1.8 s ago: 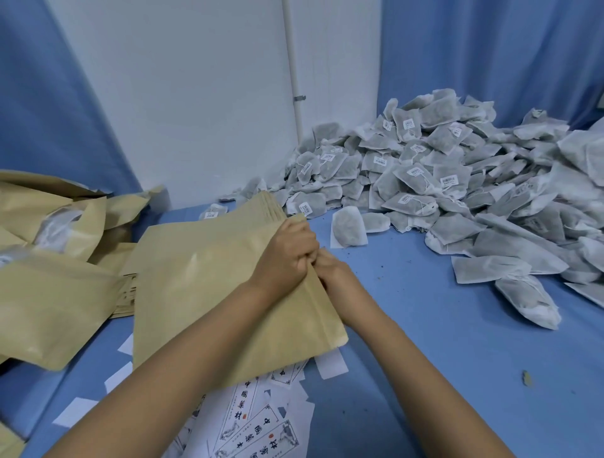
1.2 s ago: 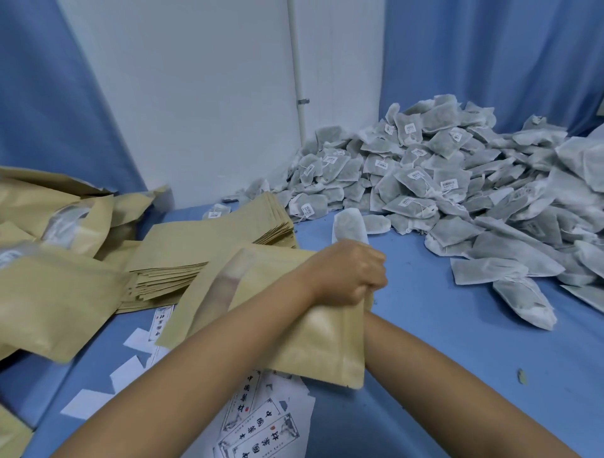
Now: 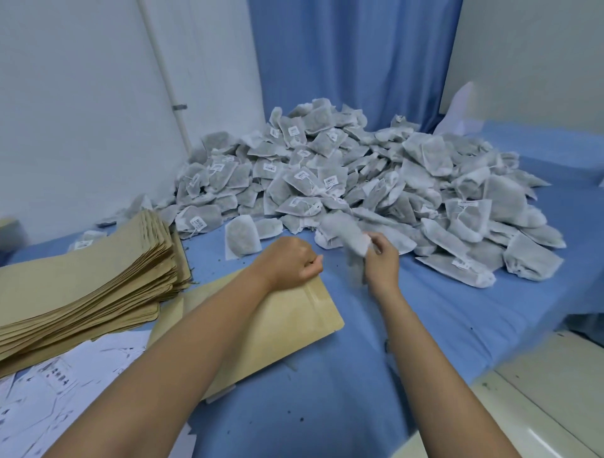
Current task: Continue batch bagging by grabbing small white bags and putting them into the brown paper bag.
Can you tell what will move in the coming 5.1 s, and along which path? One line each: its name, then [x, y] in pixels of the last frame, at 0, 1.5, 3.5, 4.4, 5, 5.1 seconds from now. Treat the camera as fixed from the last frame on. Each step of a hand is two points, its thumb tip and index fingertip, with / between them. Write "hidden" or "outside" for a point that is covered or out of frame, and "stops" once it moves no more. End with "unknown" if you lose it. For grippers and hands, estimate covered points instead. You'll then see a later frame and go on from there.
brown paper pouch with window: [253, 326] [263, 287] [6, 372] outside outside [5, 407]
bunch of white tea bags: [347, 236] [380, 201] hidden hidden hidden hidden
left hand: [321, 252]/[299, 269] [315, 206]/[294, 226] [73, 242]/[57, 275] [34, 281]/[17, 311] outside [5, 272]/[0, 315]
right hand: [363, 242]/[359, 239] [368, 214]/[386, 216] [68, 315]/[50, 317] [144, 280]/[139, 282] [54, 324]/[47, 333] [76, 351]/[77, 361]

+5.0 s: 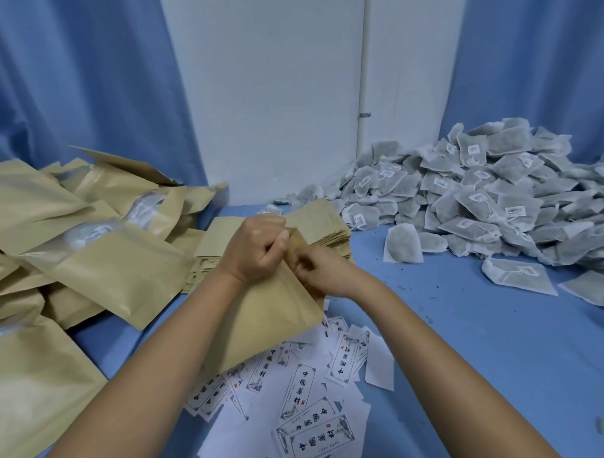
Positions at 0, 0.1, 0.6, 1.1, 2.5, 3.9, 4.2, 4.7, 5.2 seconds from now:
brown paper pouch with window: [260, 312] [268, 315] [277, 308] [269, 251] [299, 241] [309, 245] [311, 247] [305, 248] [268, 217]
left hand: [284, 221]/[272, 249] [296, 223]/[282, 251] [303, 220]/[296, 247] [335, 274]/[350, 257] [294, 281]/[284, 265] [286, 273]/[292, 268] [290, 275]/[296, 269] [278, 272]/[280, 268] [257, 263]/[245, 245]
right hand: [295, 269]/[289, 274] [299, 295]/[305, 302] [320, 232]/[295, 262] [339, 219]/[321, 223] [340, 273]/[348, 283] [295, 290]/[300, 301] [288, 298]/[297, 307] [360, 267]/[357, 273] [329, 252]/[327, 246]

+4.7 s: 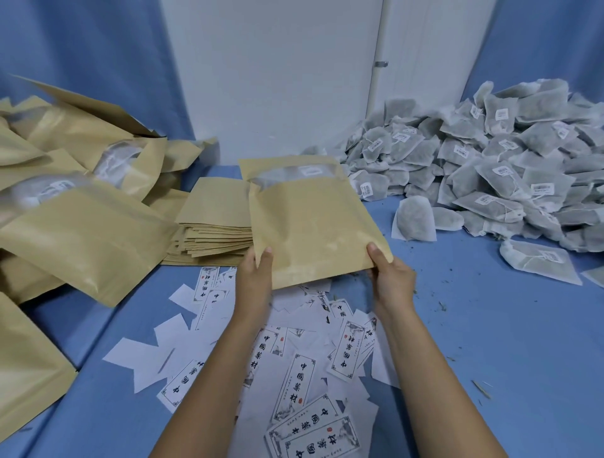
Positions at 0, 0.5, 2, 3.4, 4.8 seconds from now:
brown paper pouch with window: [310, 222] [266, 180] outside hidden hidden
brown paper pouch: [217, 201] [217, 201] [269, 194] [286, 310] [292, 262]
left hand: [275, 247]/[277, 242] [250, 236]/[235, 213] [187, 229]/[203, 212] [370, 267]/[358, 276] [382, 229]/[386, 244]
right hand: [370, 245]/[366, 251] [336, 226]/[334, 219] [278, 227]/[284, 207] [373, 271]/[357, 266] [375, 265]/[380, 273]

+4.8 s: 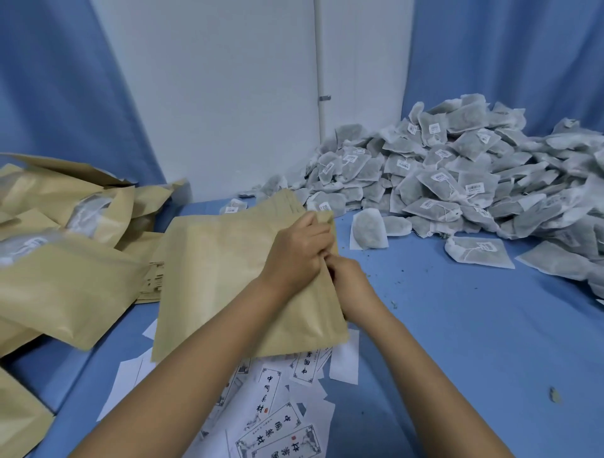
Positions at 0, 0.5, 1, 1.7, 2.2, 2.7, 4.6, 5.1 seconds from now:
brown paper pouch: [245, 283] [270, 293] [320, 274] [358, 279] [352, 278] [313, 275] [245, 308] [231, 291]
bunch of white tea bags: hidden hidden [460, 208] [464, 195] [454, 216] [434, 253] [348, 280] [336, 271]
left hand: [313, 244]/[319, 256] [358, 261]/[363, 276] [401, 218]/[375, 234] [425, 212]/[408, 225] [416, 213]/[399, 226] [403, 207]/[370, 224] [306, 216]/[297, 247] [309, 215]/[304, 242]

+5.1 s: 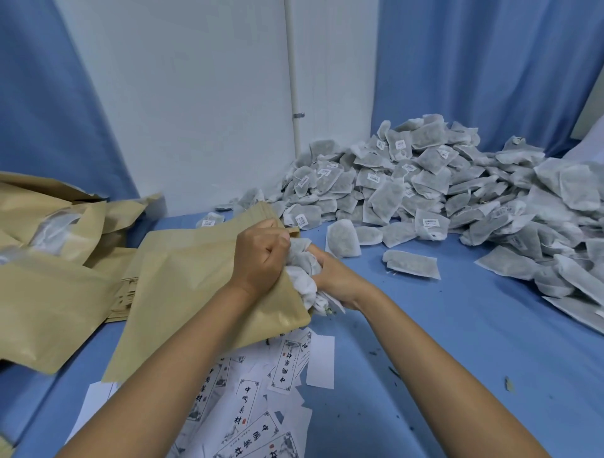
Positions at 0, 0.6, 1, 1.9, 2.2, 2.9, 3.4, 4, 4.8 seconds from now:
brown paper pouch: [208, 302] [220, 298] [258, 300] [142, 304] [182, 318] [171, 324] [167, 330] [190, 318] [249, 249]
bunch of white tea bags: [307, 279] [290, 272] hidden hidden hidden hidden hidden hidden hidden
printed white label card: hidden hidden hidden hidden hidden [244, 338] [247, 265] hidden hidden
left hand: [282, 227]/[278, 252] [273, 221]/[262, 246] [315, 227]/[301, 247] [221, 212]/[198, 240] [215, 231]/[201, 263] [211, 235]/[195, 265] [205, 239]/[192, 268] [202, 221]/[188, 256] [228, 262]/[185, 243]
right hand: [293, 286]/[282, 254] [305, 259]/[286, 256] [403, 264]/[404, 259] [272, 270]/[269, 277] [240, 335]/[243, 329] [232, 345]/[245, 339] [250, 256]/[250, 262] [218, 256]/[211, 262] [292, 246]/[281, 243]

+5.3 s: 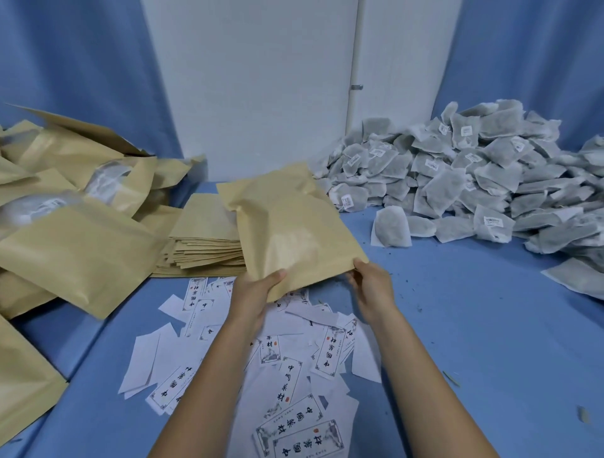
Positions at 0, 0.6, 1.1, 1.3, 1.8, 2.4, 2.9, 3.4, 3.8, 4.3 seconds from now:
left hand: [285, 273]/[277, 266] [285, 277]/[276, 269] [288, 281]/[280, 270] [288, 280]/[280, 269] [291, 281]/[282, 268] [291, 280]/[281, 267] [276, 266]/[283, 269] [272, 265]/[286, 267] [276, 265]/[289, 269] [274, 265]/[285, 271]
right hand: [355, 260]/[354, 263] [354, 258]/[356, 264] [347, 261]/[356, 271] [340, 265]/[339, 280] [333, 266]/[334, 274] [318, 274]/[321, 278] [304, 278]/[306, 288] [283, 289]/[291, 302] [282, 295]/[300, 313] [311, 272]/[318, 283]

